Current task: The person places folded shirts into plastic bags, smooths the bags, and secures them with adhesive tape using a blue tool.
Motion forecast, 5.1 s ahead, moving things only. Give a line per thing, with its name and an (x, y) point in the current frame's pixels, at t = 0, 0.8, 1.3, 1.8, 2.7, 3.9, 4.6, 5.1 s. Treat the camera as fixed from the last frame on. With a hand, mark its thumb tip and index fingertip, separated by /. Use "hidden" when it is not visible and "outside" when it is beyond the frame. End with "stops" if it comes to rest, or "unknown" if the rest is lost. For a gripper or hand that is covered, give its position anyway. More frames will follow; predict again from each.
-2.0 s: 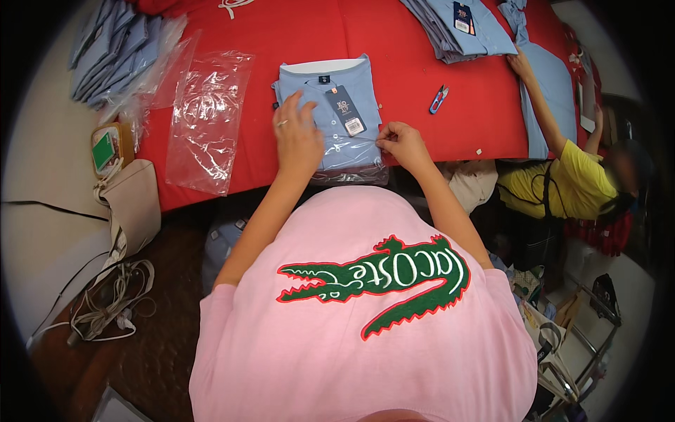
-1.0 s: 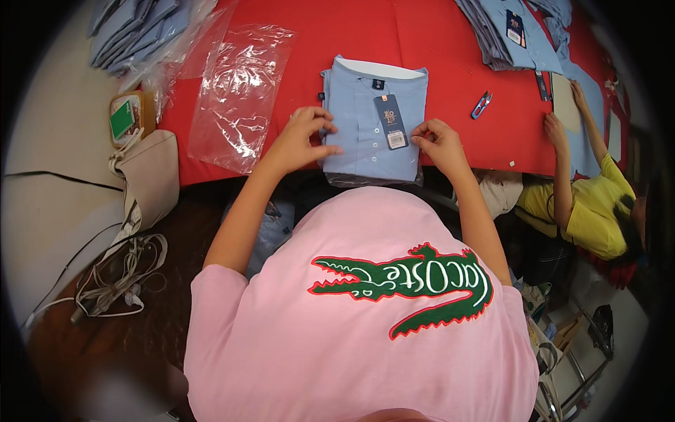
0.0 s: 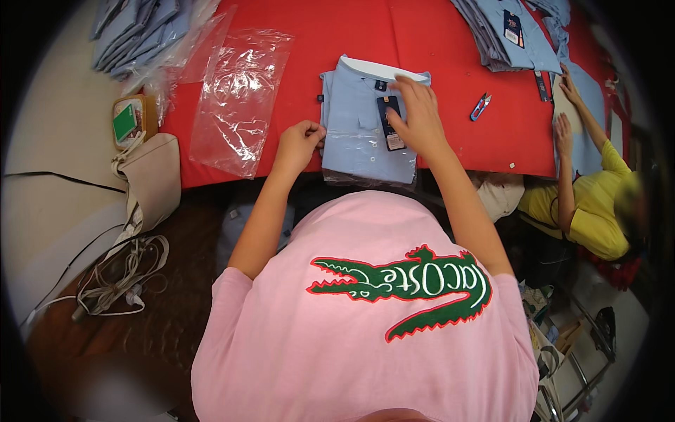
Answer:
folded light blue shirt: (372, 121) (364, 135) (364, 134) (364, 134) (359, 131) (376, 129) (365, 129) (366, 131)
clear plastic bag: (369, 160) (360, 164) (367, 152) (368, 156) (371, 162) (373, 151) (369, 148) (367, 140)
left hand: (322, 131)/(322, 133) (321, 134)/(317, 133) (323, 121)/(319, 117) (328, 130)/(318, 126) (410, 134)/(411, 132) (400, 118)/(413, 87) (329, 122)/(323, 120) (322, 94)/(316, 94)
right hand: (387, 109)/(394, 84) (385, 154)/(386, 124) (410, 134)/(413, 133) (413, 133)/(414, 130) (411, 137)/(403, 142) (414, 128)/(417, 126) (411, 110)/(412, 104) (403, 88)/(404, 82)

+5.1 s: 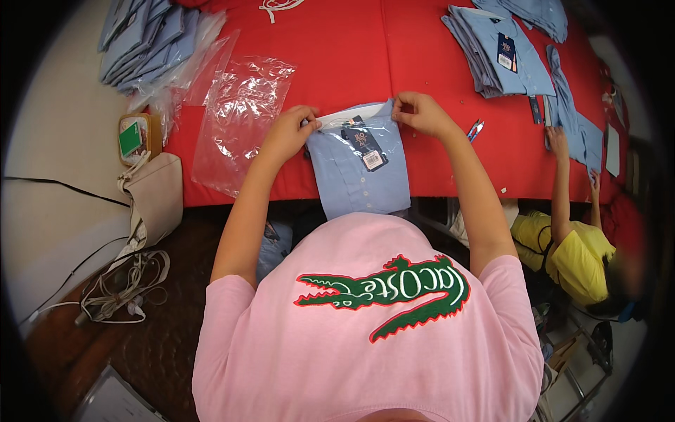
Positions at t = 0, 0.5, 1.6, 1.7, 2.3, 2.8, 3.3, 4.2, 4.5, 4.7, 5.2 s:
folded light blue shirt: (359, 160) (357, 162) (370, 20) (368, 52) (361, 98) (378, 56) (392, 85) (391, 99) stops
clear plastic bag: (360, 169) (358, 172) (370, 20) (369, 44) (358, 79) (376, 71) (389, 98) (387, 115) (387, 120) (390, 119) (387, 102)
left hand: (317, 124)/(311, 123) (318, 137)/(313, 135) (301, 88)/(298, 78) (310, 116)/(309, 108) (374, 153)/(391, 124) (384, 100)/(384, 75) (377, 148)/(381, 141) (342, 157)/(357, 127) (329, 202)/(341, 171) (346, 194)/(352, 180) (346, 122)/(350, 128)
right hand: (396, 117)/(396, 111) (361, 147)/(364, 136) (452, 84)/(449, 73) (437, 110)/(433, 100) (409, 157)/(406, 147) (405, 160)/(401, 147) (420, 111)/(436, 88) (402, 152)/(400, 126) (429, 191)/(426, 166) (418, 194)/(412, 177) (425, 129)/(421, 138)

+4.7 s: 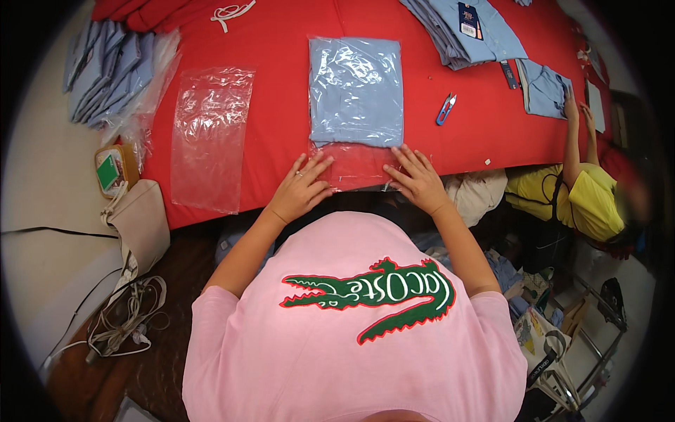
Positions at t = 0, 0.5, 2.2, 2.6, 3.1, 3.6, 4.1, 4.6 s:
folded light blue shirt: (356, 92) (352, 89) (333, 129) (359, 107) (469, 72) (559, 24) (566, 34) (566, 34)
clear plastic bag: (356, 108) (351, 91) (330, 128) (356, 107) (466, 72) (559, 24) (566, 34) (566, 34)
folded light blue shirt: (475, 26) (475, 26) (475, 26) (475, 26) (475, 26) (475, 26) (475, 26) (460, 9)
left hand: (325, 191)/(328, 176) (313, 119)/(318, 124) (299, 136)/(298, 119) (334, 99)/(334, 89) (375, 82)/(379, 81) (332, 113)/(330, 112) (346, 128)/(347, 124) (329, 136)/(328, 131)
right hand: (399, 179)/(389, 163) (395, 111)/(392, 121) (401, 127)/(397, 116) (403, 160)/(397, 138) (549, 121)/(541, 95) (595, 50)/(590, 46) (487, 62)/(484, 27) (466, 17)/(461, 7)

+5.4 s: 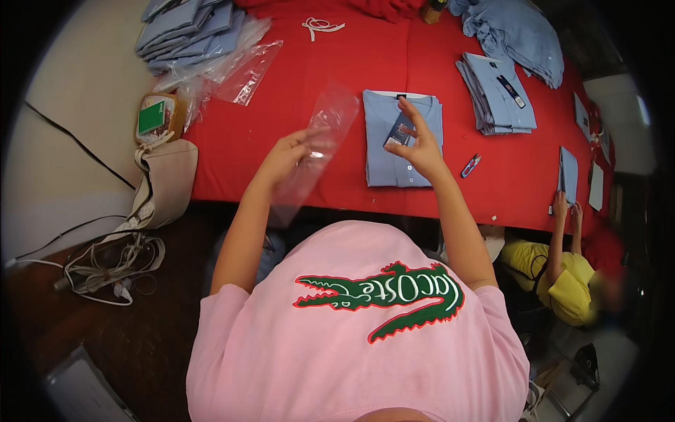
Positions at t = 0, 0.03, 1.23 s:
folded light blue shirt: (402, 139) (403, 139) (393, 178)
clear plastic bag: (314, 151) (314, 160) (434, 267)
left hand: (310, 149)/(322, 126) (309, 158)/(325, 135) (370, 209)/(355, 181)
right hand: (392, 144)/(404, 103) (386, 149)/(398, 100) (452, 279)/(445, 269)

